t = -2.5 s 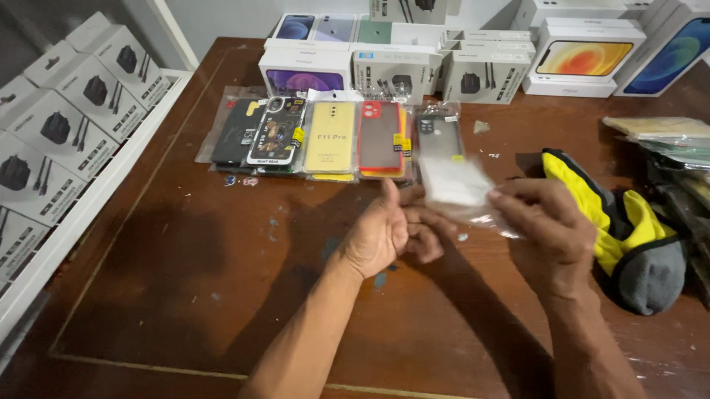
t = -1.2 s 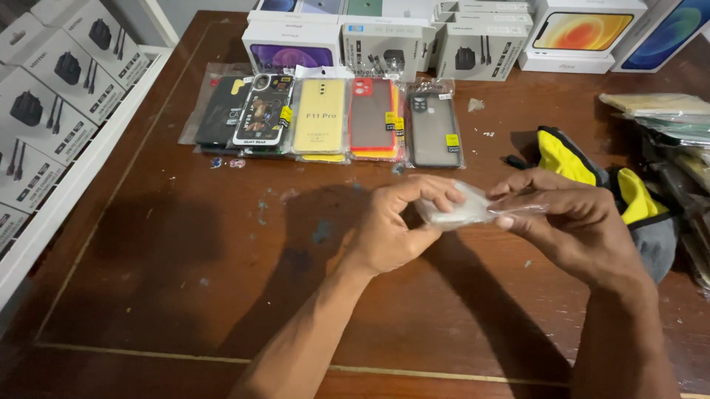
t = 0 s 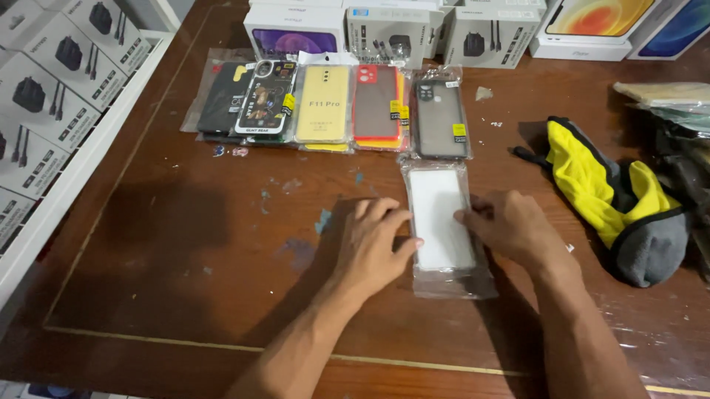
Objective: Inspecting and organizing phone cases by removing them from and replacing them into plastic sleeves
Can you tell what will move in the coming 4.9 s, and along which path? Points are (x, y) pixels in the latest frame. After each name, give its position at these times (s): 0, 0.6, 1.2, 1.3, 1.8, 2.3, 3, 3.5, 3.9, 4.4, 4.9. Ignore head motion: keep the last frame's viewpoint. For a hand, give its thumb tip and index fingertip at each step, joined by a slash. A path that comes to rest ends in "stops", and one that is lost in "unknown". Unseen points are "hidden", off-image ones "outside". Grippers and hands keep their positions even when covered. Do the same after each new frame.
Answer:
yellow F7 phone case in plastic sleeve: (440, 219) (438, 216) (435, 152) (424, 148) (411, 155) (397, 173) (408, 190) (418, 202) stops
left hand: (416, 245)/(411, 218) (417, 241)/(404, 196) (406, 214)/(403, 200) (404, 209)/(401, 194) (404, 216)/(396, 191) (393, 224)/(393, 199) (376, 199)/(381, 205) (404, 246)/(400, 246) (403, 237)/(404, 239) (405, 236)/(400, 234) (405, 237)/(405, 227)
right hand: (457, 218)/(471, 215) (454, 224)/(466, 207) (442, 208)/(453, 199) (439, 221)/(447, 207) (441, 219)/(446, 208) (455, 247)/(437, 194) (441, 237)/(430, 238) (448, 254)/(440, 253) (456, 240)/(448, 236) (480, 221)/(471, 215) (429, 260)/(421, 258)

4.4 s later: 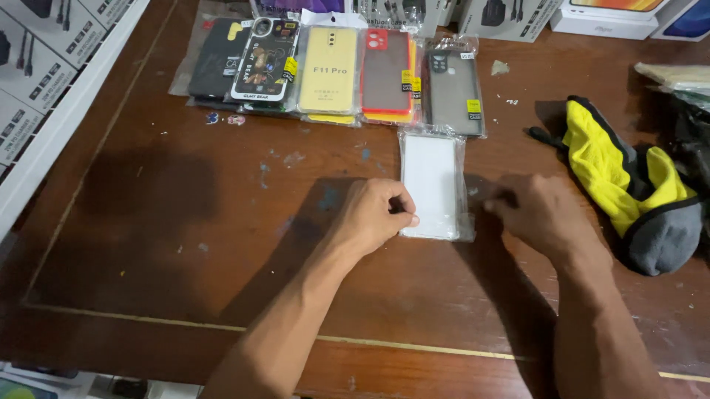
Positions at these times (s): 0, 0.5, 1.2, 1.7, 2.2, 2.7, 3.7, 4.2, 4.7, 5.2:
yellow F7 phone case in plastic sleeve: (430, 185) (429, 182) (434, 178) (438, 176) (442, 179) (442, 180) (444, 184) (458, 162) (500, 126) (488, 123)
left hand: (416, 220)/(411, 218) (415, 221)/(415, 210) (403, 209)/(406, 192) (454, 270)/(444, 209) (467, 277)/(458, 216) (467, 277)/(463, 222) (447, 262)/(449, 216) (450, 204)/(447, 196) (473, 174)/(467, 160) (461, 170)/(457, 161)
right hand: (495, 206)/(485, 199) (440, 246)/(431, 244) (440, 226)/(433, 220) (448, 246)/(430, 216) (450, 259)/(465, 217) (460, 270)/(466, 221) (506, 223)/(479, 204) (505, 209)/(492, 181) (471, 174)/(516, 134) (478, 168)/(481, 162)

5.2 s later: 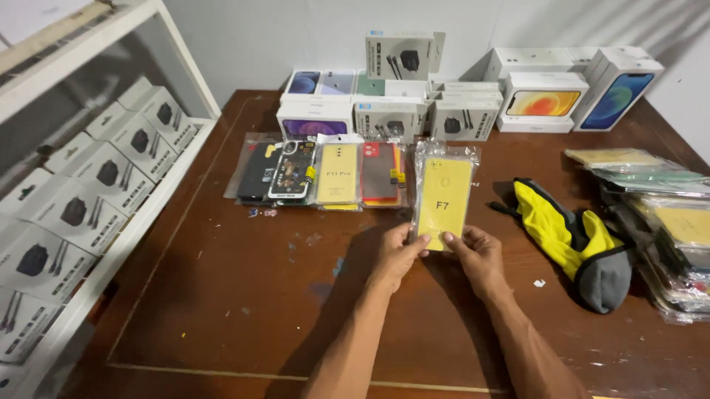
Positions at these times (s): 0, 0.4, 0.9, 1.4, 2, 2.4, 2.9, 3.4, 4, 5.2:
yellow F7 phone case in plastic sleeve: (444, 201) (436, 213) (436, 237) (441, 253) (436, 262) (436, 264) (435, 255) (432, 263) (436, 254) (439, 257)
yellow and grey cloth: (570, 242) (570, 242) (570, 242) (557, 241) (497, 238) (491, 229) (494, 228) (487, 239) (508, 249) (558, 236)
left hand: (430, 235)/(428, 228) (428, 234)/(427, 234) (430, 241)/(424, 227) (427, 250)/(420, 228) (434, 290)/(426, 258) (435, 291)/(427, 249) (433, 291)/(426, 248) (428, 306)/(420, 244) (427, 306)/(417, 240) (430, 239)/(423, 228)
right hand: (442, 233)/(445, 228) (450, 237)/(448, 230) (430, 246)/(441, 251) (500, 228)/(511, 208) (440, 264)/(438, 258) (425, 230)/(423, 221) (441, 219)/(436, 215) (440, 265)/(433, 263) (481, 295)/(471, 291) (444, 221)/(448, 216)

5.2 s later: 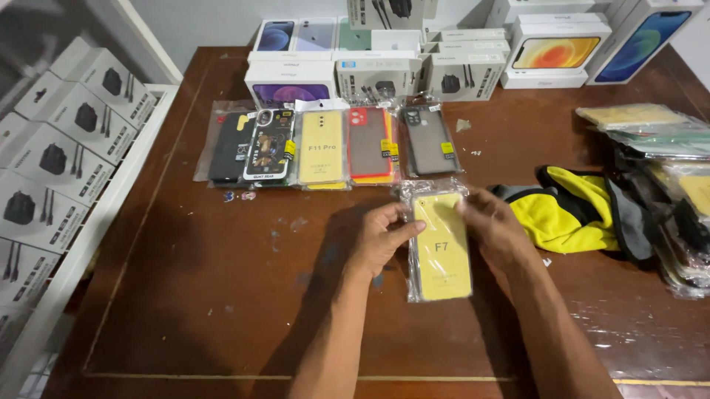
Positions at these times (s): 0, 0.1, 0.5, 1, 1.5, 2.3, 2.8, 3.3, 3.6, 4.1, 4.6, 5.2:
yellow F7 phone case in plastic sleeve: (442, 245) (445, 249) (447, 237) (415, 184) (441, 168) (449, 154) (430, 164) (420, 178) (431, 172) (451, 133) (429, 140) (418, 138)
left hand: (431, 225)/(422, 212) (435, 228)/(426, 215) (431, 244)/(428, 209) (411, 208)/(399, 181) (423, 216)/(417, 200) (415, 200)/(403, 187) (415, 204)/(403, 183) (385, 197)/(364, 172) (406, 203)/(381, 181) (416, 204)/(406, 187) (403, 199)/(398, 188) (402, 197)/(396, 187)
right hand: (447, 205)/(451, 197) (459, 183)/(453, 194) (473, 180)/(469, 190) (472, 185)/(450, 203) (452, 206)/(453, 199) (454, 197)/(461, 188) (429, 213)/(436, 200) (466, 206)/(454, 181) (427, 214)/(428, 205) (464, 163)/(466, 146) (450, 156)/(453, 156) (428, 150)/(434, 154)

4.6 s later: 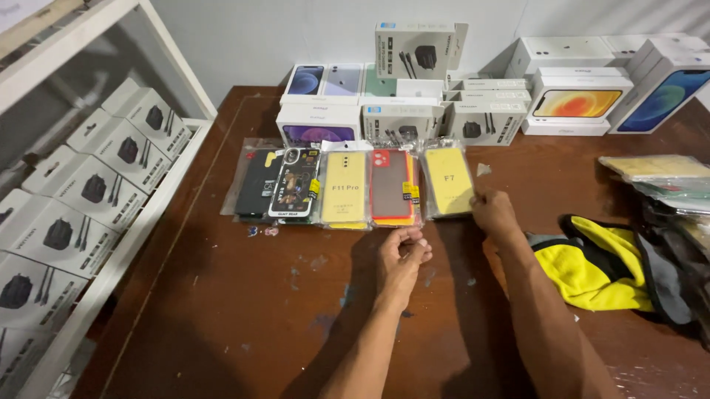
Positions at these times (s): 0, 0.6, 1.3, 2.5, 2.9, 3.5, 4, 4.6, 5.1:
yellow F7 phone case in plastic sleeve: (448, 180) (438, 178) (454, 177) (336, 175) stops
smoky grey phone cases in sleeves: hidden hidden (449, 209) (332, 216) (339, 217) stops
black phone cases in sleeves: (257, 182) (257, 182) (257, 182) (257, 182) (257, 182) (254, 177) (259, 178) (258, 179) (207, 170)
red-edged phone cases in sleeves: (393, 185) (393, 185) (393, 185) (393, 185) (386, 180) stops
left hand: (424, 241)/(419, 230) (423, 239)/(417, 228) (426, 238)/(422, 230) (333, 215)/(316, 196) (335, 220)/(317, 197) (247, 195)/(233, 186) (262, 202)/(231, 187) (261, 206)/(239, 191) (217, 180)/(180, 176)
right hand: (469, 197)/(472, 197) (448, 192)/(454, 195) (458, 191)/(465, 188) (353, 184)/(363, 172) (373, 204)/(399, 190) (369, 202)/(397, 182) stops

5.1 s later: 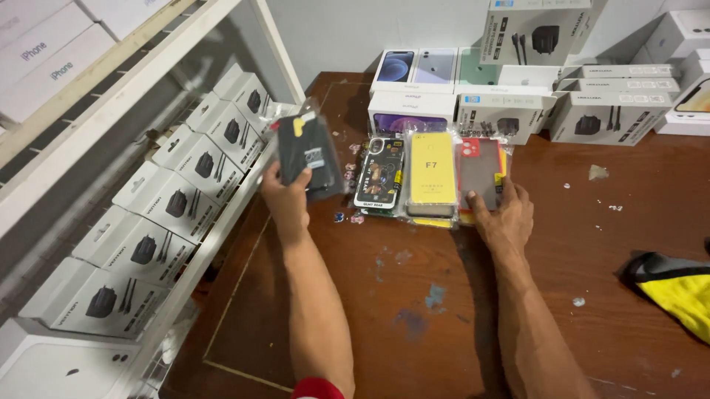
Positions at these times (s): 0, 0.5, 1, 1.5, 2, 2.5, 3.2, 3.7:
black phone cases in sleeves: (305, 153) (375, 161) (383, 164) (384, 166) (387, 165) (393, 162) stops
left hand: (322, 163)/(287, 157) (376, 177)/(358, 157) (380, 179)/(363, 157) (357, 157)/(341, 161) (397, 186)/(376, 172) (404, 180)/(384, 172) (401, 175)/(382, 163) (393, 170)/(371, 163)
right hand: (469, 196)/(503, 179) (469, 194)/(504, 173) (419, 207)/(435, 181) (500, 185)/(521, 170) (485, 196)/(511, 185) (483, 195)/(510, 184) (468, 195)/(496, 184) (482, 194)/(499, 182)

